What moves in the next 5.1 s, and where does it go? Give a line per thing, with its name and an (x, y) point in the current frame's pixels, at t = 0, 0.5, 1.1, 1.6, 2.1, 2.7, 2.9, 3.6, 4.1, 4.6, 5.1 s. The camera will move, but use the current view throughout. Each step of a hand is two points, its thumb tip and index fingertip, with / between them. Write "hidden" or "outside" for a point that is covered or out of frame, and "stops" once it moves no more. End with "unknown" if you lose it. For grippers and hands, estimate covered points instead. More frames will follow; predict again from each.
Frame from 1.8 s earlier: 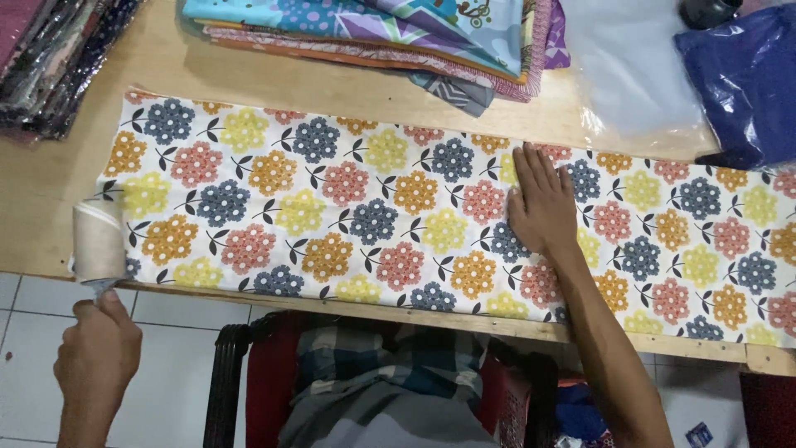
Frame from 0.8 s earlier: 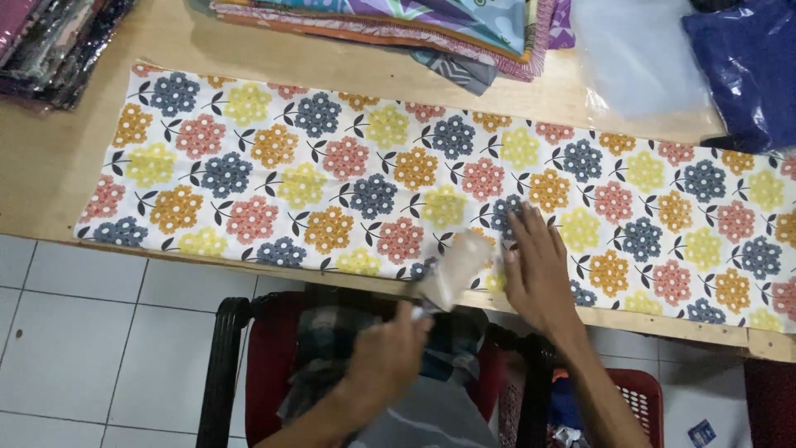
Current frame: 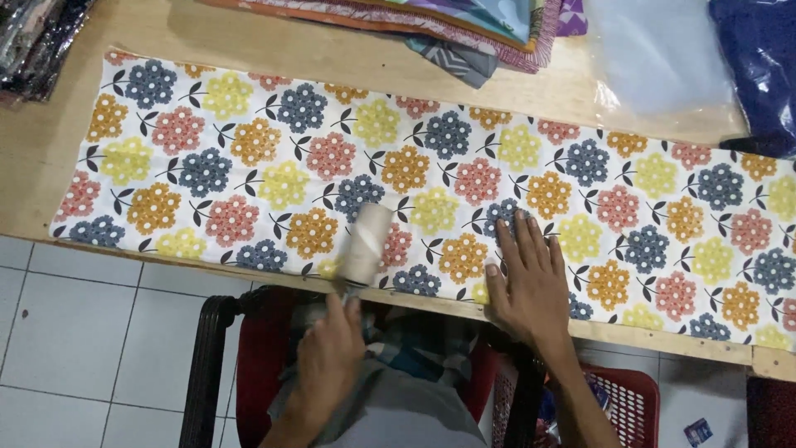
lint roller: (363, 249) (264, 233) (137, 224) (26, 238) (228, 178) (550, 137) (591, 71) (591, 33) (589, 35) (603, 38) (602, 31)
white floral-print fabric: (435, 199) (435, 199) (435, 199) (435, 199) (435, 199) (435, 199) (435, 199) (435, 199) (453, 207) (461, 203) (453, 199)
left hand: (356, 304)/(351, 312) (261, 286)/(257, 297) (137, 272)/(139, 297) (43, 283)/(42, 308) (260, 295)/(240, 253) (427, 254)/(425, 222) (346, 226)/(340, 189) (102, 190)/(67, 193) (103, 177)/(88, 199) (87, 181)/(87, 201) (344, 195)/(371, 156)
right hand: (490, 264)/(501, 218) (490, 265)/(500, 220) (489, 266)/(501, 220) (489, 269)/(499, 224) (430, 302)/(420, 260) (530, 198)/(538, 193) (568, 116)/(569, 115) (548, 72)/(568, 68) (556, 72)/(570, 68) (562, 81)/(585, 56) (635, 254)/(664, 227)

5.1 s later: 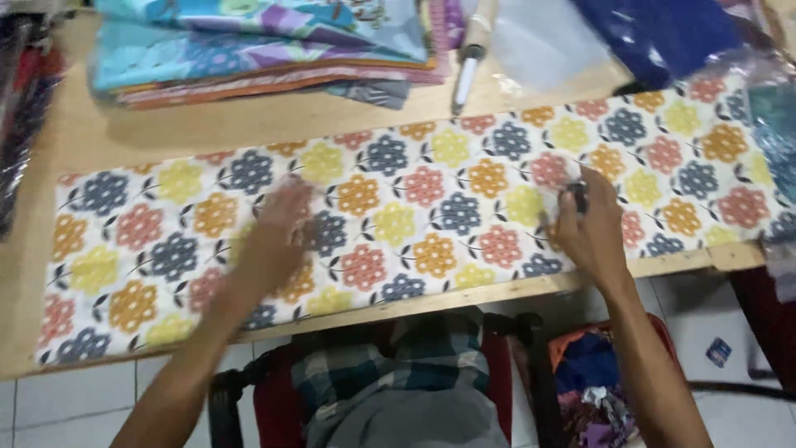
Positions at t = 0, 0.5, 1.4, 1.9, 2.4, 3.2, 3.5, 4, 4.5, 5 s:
white floral-print fabric: (410, 213) (410, 213) (418, 207) (421, 202) (417, 193) (382, 212) (333, 224) (310, 221) (270, 232) (256, 232)
left hand: (300, 231)/(313, 190) (601, 205)/(622, 180) (734, 198)/(790, 167) (767, 184)/(780, 191) (690, 108)/(695, 105) (544, 43)/(556, 55) (432, 64)/(424, 69) (251, 118)/(265, 128) (116, 140)/(126, 150) (71, 150)/(80, 163)
right hand: (564, 201)/(579, 172) (668, 213)/(685, 200) (770, 193)/outside outside outside (589, 221)/(603, 191) (445, 230)/(453, 197) (253, 274)/(245, 266) (85, 312)/(86, 322) (53, 333)/(40, 330)

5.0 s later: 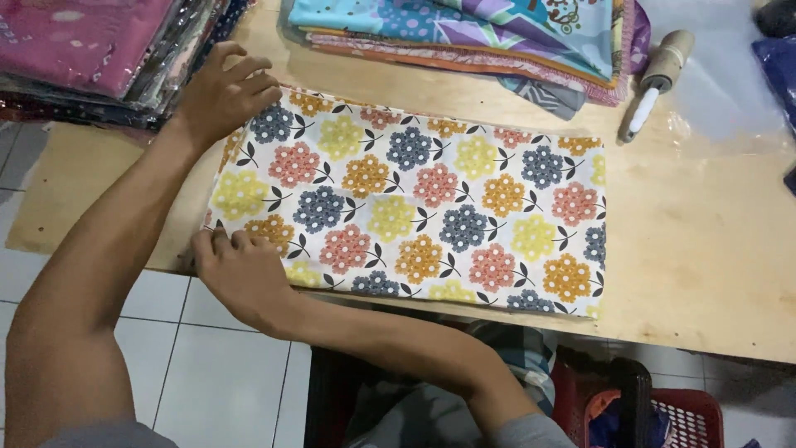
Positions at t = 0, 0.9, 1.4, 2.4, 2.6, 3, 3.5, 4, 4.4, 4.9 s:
white floral-print fabric: (410, 205) (414, 209) (414, 209) (414, 209) (414, 209) (414, 209) (414, 209) (430, 210) (482, 223) (531, 227)
left hand: (268, 77)/(274, 92) (239, 63)/(254, 57) (400, 215)/(400, 176) (491, 170)/(496, 143) (581, 153)/(568, 139) (602, 150)/(569, 138) (596, 139)/(576, 141) (612, 149)/(592, 147) (670, 164)/(647, 159) (715, 181)/(702, 163)
right hand: (221, 246)/(214, 241) (194, 319)/(187, 290) (463, 246)/(481, 208) (573, 267)/(613, 248) (581, 266)/(614, 250) (593, 265)/(610, 252) (588, 265)/(596, 277) (609, 275)/(606, 284) (660, 293)/(655, 303) (690, 308)/(700, 314)

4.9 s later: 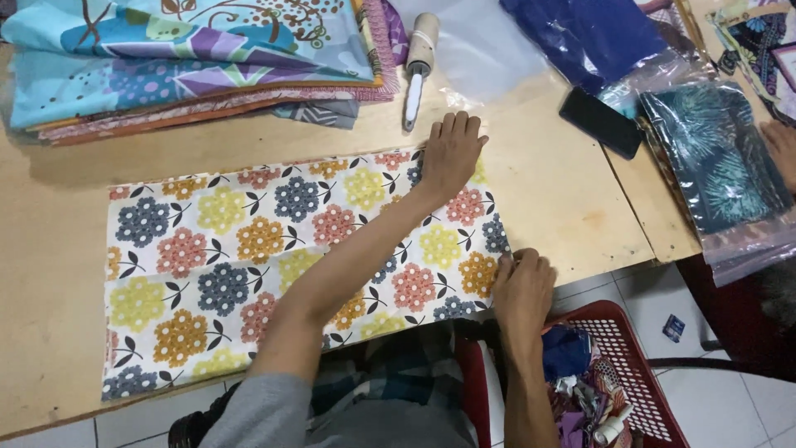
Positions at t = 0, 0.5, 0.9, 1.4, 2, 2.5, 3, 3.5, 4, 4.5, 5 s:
left hand: (488, 140)/(472, 128) (439, 222)/(444, 187) (399, 215)/(394, 174) (205, 226)/(192, 191) (302, 271)/(289, 234) (217, 293)/(184, 251) (213, 293)/(178, 263) (308, 342)/(304, 283) (184, 333)/(170, 284) (167, 294)/(126, 265) (337, 263)/(327, 215)
right hand: (506, 260)/(517, 262) (443, 202)/(449, 173) (442, 200)/(450, 168) (441, 200)/(449, 168) (416, 235)/(420, 199) (441, 253)/(450, 212) (461, 265)/(472, 229) (427, 288)/(438, 243) (444, 288)/(452, 247) (482, 285)/(512, 256) (409, 141)/(433, 133)

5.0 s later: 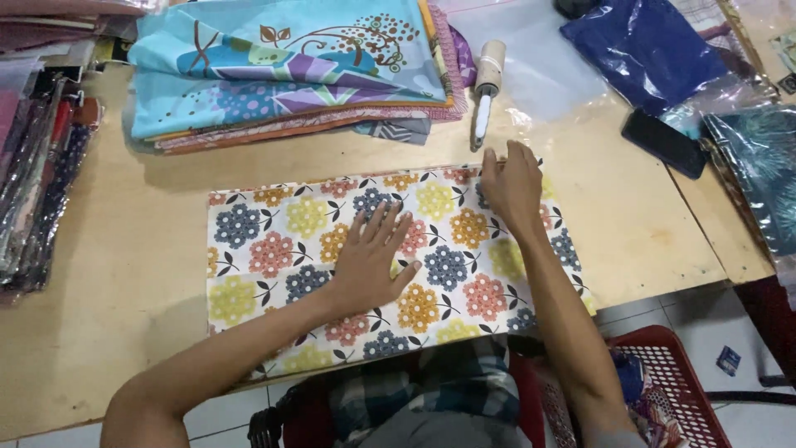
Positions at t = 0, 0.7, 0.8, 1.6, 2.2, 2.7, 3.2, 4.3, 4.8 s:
lint roller: (489, 78) (488, 71) (491, 70) (421, 293) (431, 299) (473, 284) (537, 265) (436, 304) (529, 280)
left hand: (420, 264)/(410, 218) (407, 266)/(398, 227) (408, 280)/(401, 240) (406, 294)/(389, 236) (415, 308)/(400, 238) (416, 305)/(399, 240) (416, 309)/(400, 242) stops
right hand: (487, 152)/(506, 146) (478, 108)/(495, 111) (483, 115)/(493, 117) (430, 352)/(439, 348) (436, 350)/(455, 358) (475, 334)/(490, 343) (538, 311)/(545, 327) (447, 351)/(455, 359) (534, 328)/(536, 342)

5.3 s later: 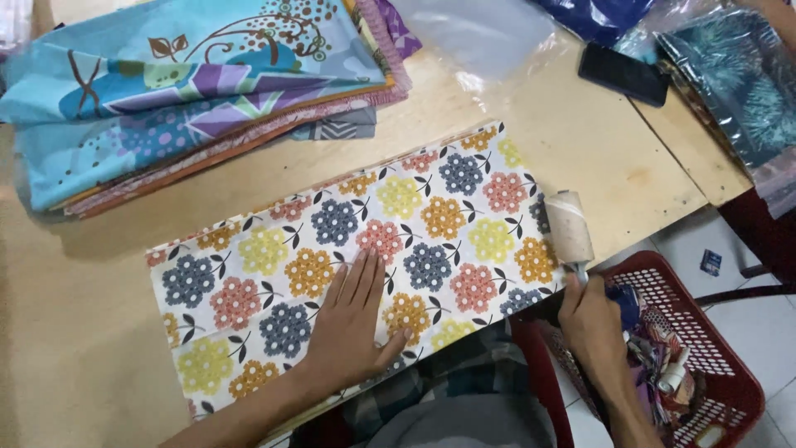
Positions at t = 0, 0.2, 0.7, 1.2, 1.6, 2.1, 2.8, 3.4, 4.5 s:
lint roller: (570, 233) (538, 229) (402, 263) (418, 257) (429, 246) (527, 176) (401, 228) (432, 193) (512, 138)
left hand: (409, 327)/(382, 260) (398, 305)/(368, 245) (364, 270)/(337, 218) (368, 266)/(333, 210) (368, 264)/(333, 209) (366, 267)/(337, 218) (354, 256)/(317, 208) stops
right hand: (572, 278)/(571, 293) (545, 279)/(548, 293) (421, 305)/(436, 307) (434, 297)/(458, 303) (448, 281)/(465, 292) (529, 216)/(549, 233) (422, 280)/(441, 269) (448, 232)/(468, 241) (514, 173)/(534, 187)

